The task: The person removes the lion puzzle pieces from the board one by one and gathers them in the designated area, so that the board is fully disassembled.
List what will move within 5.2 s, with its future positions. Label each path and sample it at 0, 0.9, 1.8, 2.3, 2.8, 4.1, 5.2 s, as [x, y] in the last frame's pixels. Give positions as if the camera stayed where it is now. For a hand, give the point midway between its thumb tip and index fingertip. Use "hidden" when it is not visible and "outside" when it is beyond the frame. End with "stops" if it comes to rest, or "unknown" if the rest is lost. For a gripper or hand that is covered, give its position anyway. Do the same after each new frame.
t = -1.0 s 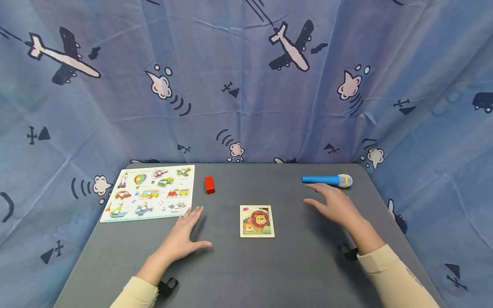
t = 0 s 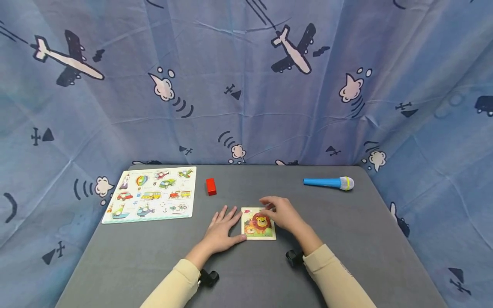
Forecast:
puzzle piece with red logo: [248, 213] [248, 213] [249, 212] [248, 212] [258, 201] [292, 200] hidden
right hand: [267, 207] [255, 214] [254, 213] [254, 212] [265, 198] [299, 197] [279, 199]

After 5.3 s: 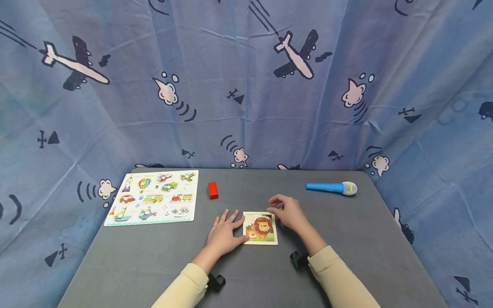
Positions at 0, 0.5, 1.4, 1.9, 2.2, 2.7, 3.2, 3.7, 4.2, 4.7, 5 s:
puzzle piece with sky and mane top: [260, 218] [260, 218] [260, 218] [260, 217] [264, 206] [288, 203] [306, 205] stops
right hand: [277, 205] [262, 216] [261, 221] [264, 218] [273, 206] [297, 200] [315, 200] [316, 202] [312, 198] [296, 200] [288, 203]

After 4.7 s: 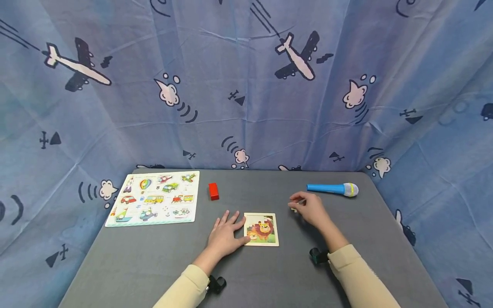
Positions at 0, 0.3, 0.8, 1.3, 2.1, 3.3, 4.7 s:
corner puzzle piece with mane and leaves: [270, 220] [270, 220] [269, 220] [269, 220] [270, 219] [310, 202] [322, 208]
right hand: [297, 201] [289, 205] [273, 216] [270, 225] [273, 224] [314, 201] [320, 194]

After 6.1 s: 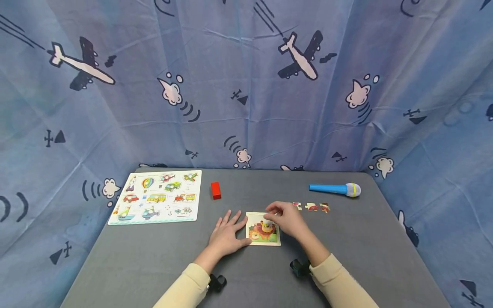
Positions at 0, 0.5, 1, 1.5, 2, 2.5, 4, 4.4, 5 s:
green and orange edge puzzle piece: [253, 228] [253, 228] [254, 225] [255, 221] [279, 216] [297, 218] stops
right hand: [273, 213] [259, 225] [259, 227] [262, 220] [289, 211] [307, 214] [274, 216] [267, 223] [268, 225]

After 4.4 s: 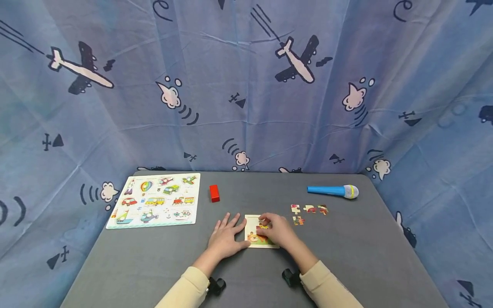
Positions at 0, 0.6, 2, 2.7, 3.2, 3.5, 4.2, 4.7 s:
puzzle piece with lion face and mane: [262, 228] [262, 227] [309, 223] [312, 221] stops
right hand: [266, 225] [267, 227] [317, 216] [320, 215] [305, 211] [293, 217] [274, 229] [274, 230]

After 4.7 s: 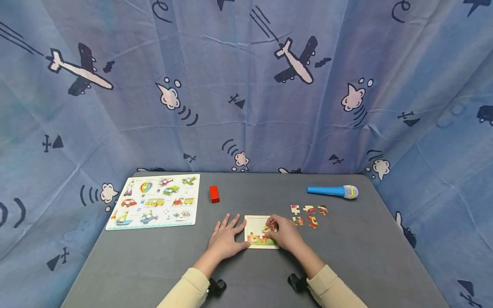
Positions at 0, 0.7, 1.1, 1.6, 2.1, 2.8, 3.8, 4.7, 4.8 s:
edge puzzle piece with lion cheek: [270, 228] [291, 222] [322, 220] stops
puzzle piece with lion cub: [253, 240] [253, 240] [253, 240] [253, 240] [253, 240] [253, 240] [253, 240] [255, 234] [260, 232]
right hand: [274, 230] [301, 219] [326, 215] [336, 219] [336, 210] [308, 210] [261, 229] [262, 230] [268, 229]

